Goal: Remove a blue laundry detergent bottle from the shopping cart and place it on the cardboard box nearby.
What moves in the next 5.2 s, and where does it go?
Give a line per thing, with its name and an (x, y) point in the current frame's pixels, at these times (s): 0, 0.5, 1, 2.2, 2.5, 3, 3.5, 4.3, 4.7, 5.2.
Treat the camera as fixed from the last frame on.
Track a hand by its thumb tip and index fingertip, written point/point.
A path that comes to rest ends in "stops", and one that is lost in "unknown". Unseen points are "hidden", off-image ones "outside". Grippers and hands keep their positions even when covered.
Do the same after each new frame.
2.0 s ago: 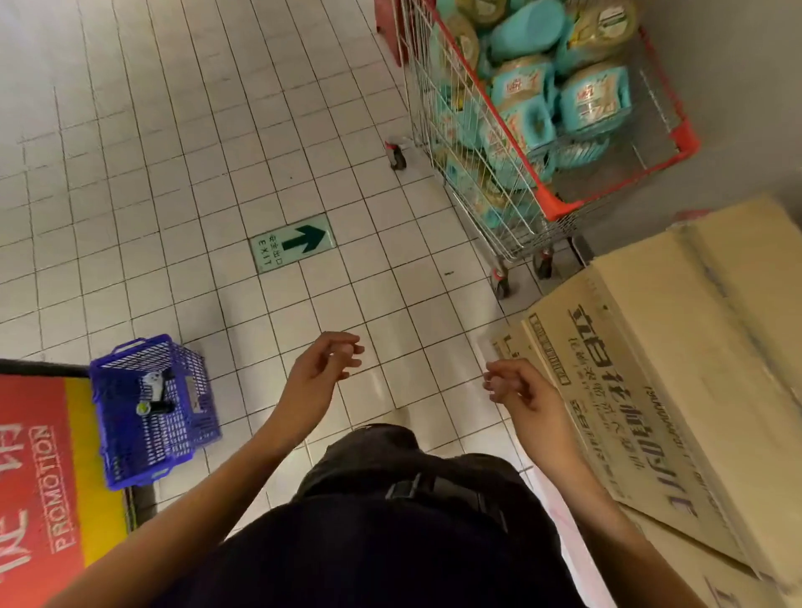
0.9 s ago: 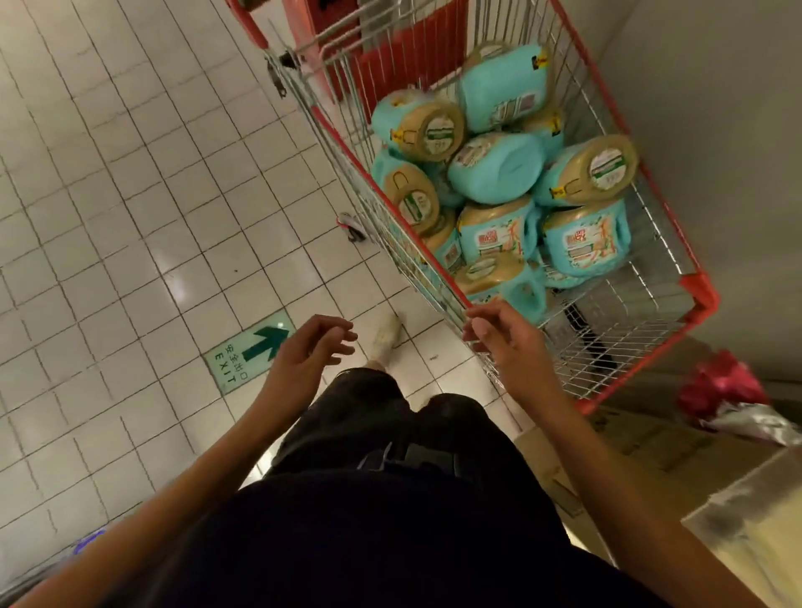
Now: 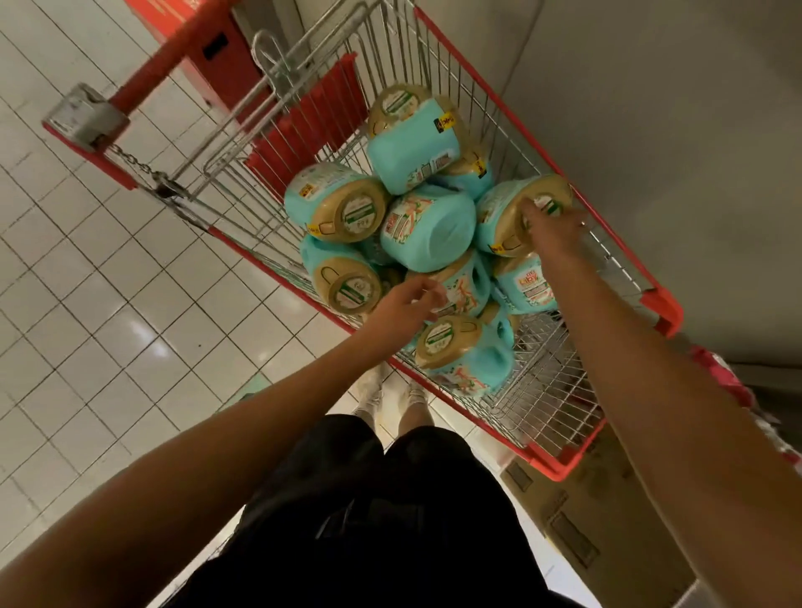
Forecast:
blue detergent bottle with gold lid: (519, 213) (522, 218) (508, 283) (487, 447) outside outside outside outside outside outside
left hand: (439, 288)/(444, 294) (482, 288)/(466, 246) (493, 330)/(488, 255) (472, 375)/(503, 410) (605, 579)/outside outside outside outside outside outside
right hand: (517, 201)/(574, 216) (503, 206)/(580, 211) (519, 255)/(560, 267) (595, 489)/(531, 448) outside outside outside outside outside outside

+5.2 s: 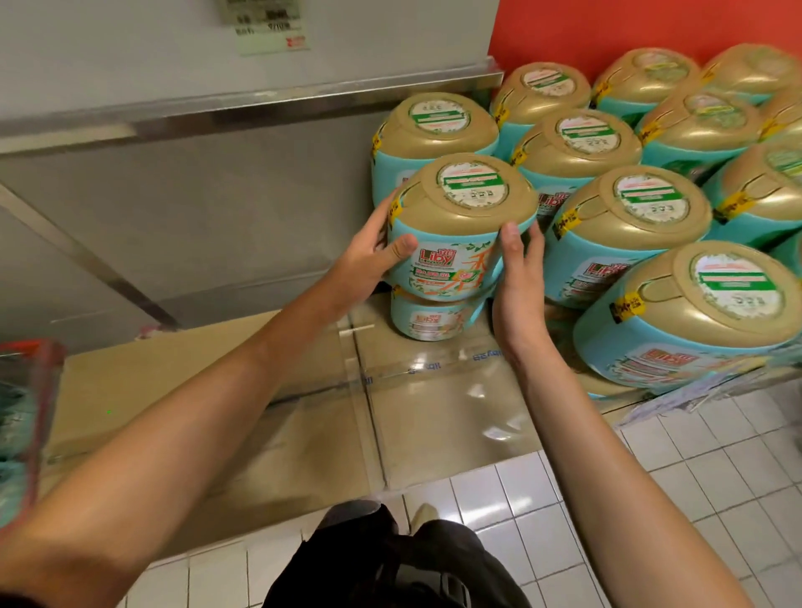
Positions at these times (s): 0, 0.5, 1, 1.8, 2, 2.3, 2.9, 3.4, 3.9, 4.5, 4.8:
blue detergent bottle with gold lid: (460, 226) (469, 216) (474, 214) (446, 201) stops
left hand: (422, 241)/(411, 194) (438, 234)/(410, 199) (438, 259)/(411, 216) (389, 360)/(373, 336) (356, 484)/(365, 460) outside outside outside outside outside outside
right hand: (502, 218)/(522, 213) (507, 221)/(523, 213) (482, 261)/(515, 253) (506, 377)/(498, 346) (498, 455)/(483, 432) (419, 570)/(400, 562) outside outside outside outside outside

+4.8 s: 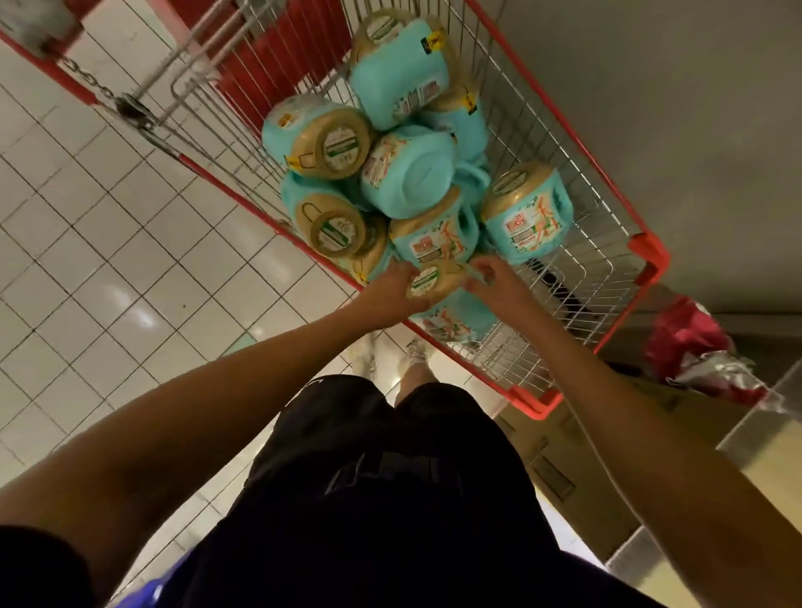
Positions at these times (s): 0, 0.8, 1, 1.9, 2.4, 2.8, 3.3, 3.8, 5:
blue detergent bottle with gold lid: (451, 301) (454, 297) (461, 274) (457, 416) outside outside outside outside outside
left hand: (437, 298)/(424, 272) (443, 299)/(426, 264) (447, 241)/(428, 230) (469, 340)/(488, 375) outside outside outside outside outside
right hand: (460, 281)/(470, 267) (453, 276)/(458, 256) (486, 237)/(479, 240) (552, 461)/(491, 412) outside outside outside outside outside

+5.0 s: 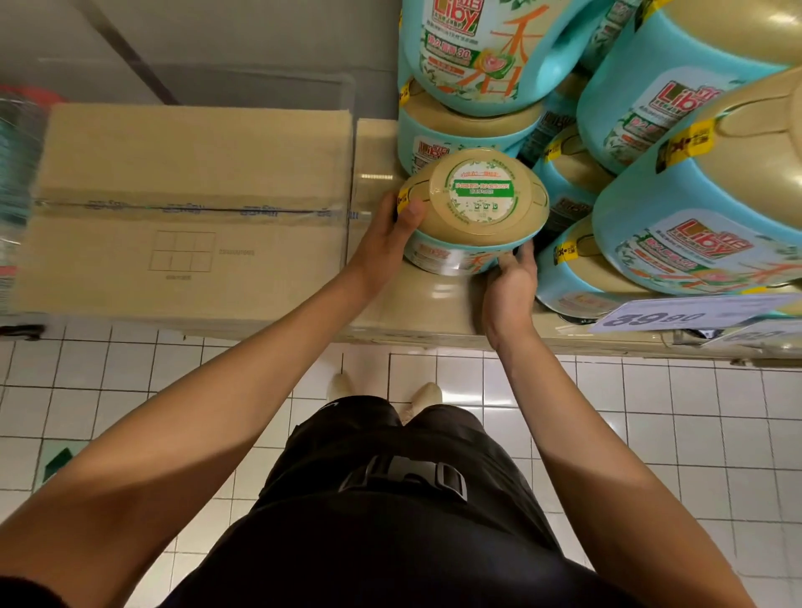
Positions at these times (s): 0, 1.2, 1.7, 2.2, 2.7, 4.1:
blue detergent bottle with gold lid: (471, 213) (418, 222) hidden hidden hidden hidden
left hand: (436, 199)/(420, 190) (166, 379)/(187, 374) outside outside outside outside
right hand: (490, 262)/(508, 222) (312, 353)/(300, 330) (41, 396)/(23, 397) outside outside outside

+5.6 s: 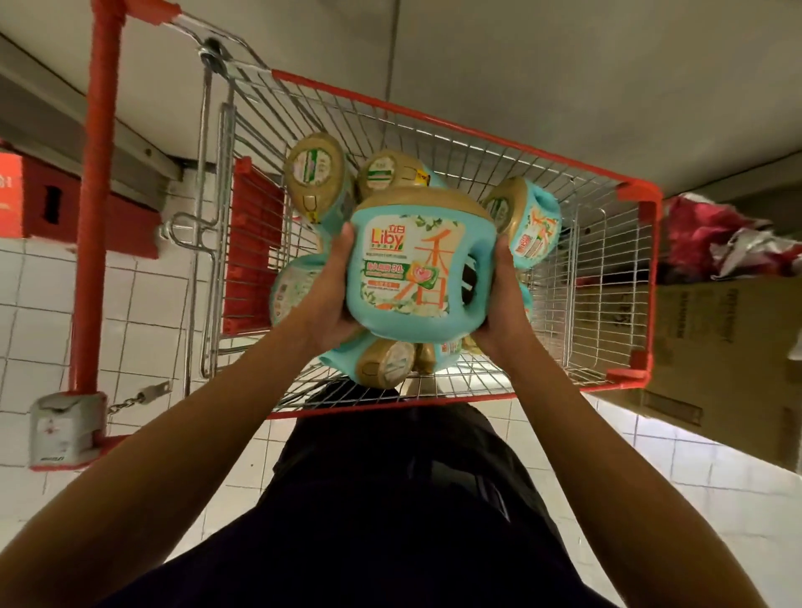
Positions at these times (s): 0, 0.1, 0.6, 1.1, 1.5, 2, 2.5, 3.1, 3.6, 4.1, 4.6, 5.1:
blue detergent bottle with gold lid: (420, 265) (444, 280) (573, 393) (701, 571) outside outside outside outside outside outside outside outside
left hand: (351, 230)/(399, 243) (378, 239)/(418, 252) (562, 338)/(573, 356) (762, 553)/(746, 561) outside outside outside outside outside outside outside outside
right hand: (502, 243)/(455, 247) (528, 267)/(481, 264) (681, 439)/(620, 402) outside/(758, 605) outside outside outside outside outside outside outside outside

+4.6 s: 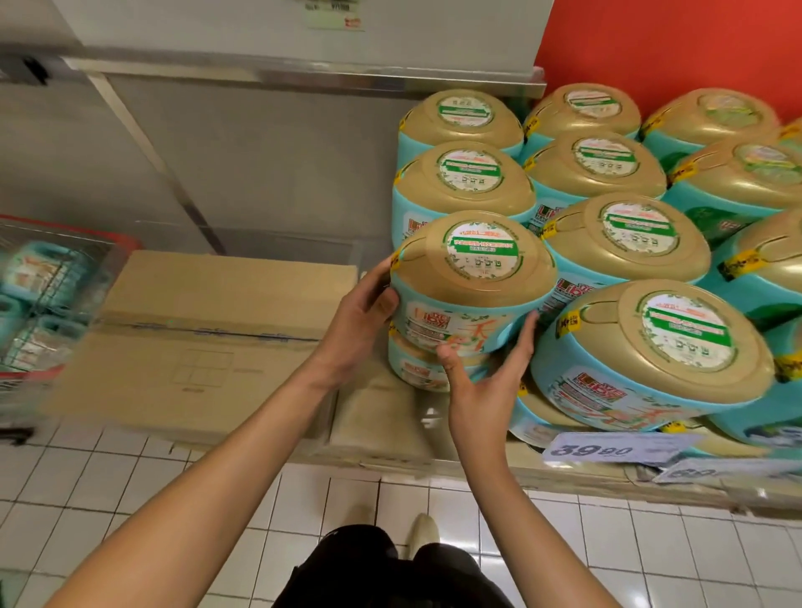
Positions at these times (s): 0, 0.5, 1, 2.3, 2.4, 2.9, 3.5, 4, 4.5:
left hand: (409, 283)/(404, 264) (383, 342)/(383, 318) (177, 503)/(194, 488) outside outside outside outside outside outside
right hand: (440, 342)/(532, 310) (425, 417)/(470, 373) (266, 465)/(269, 447) outside outside outside outside outside outside

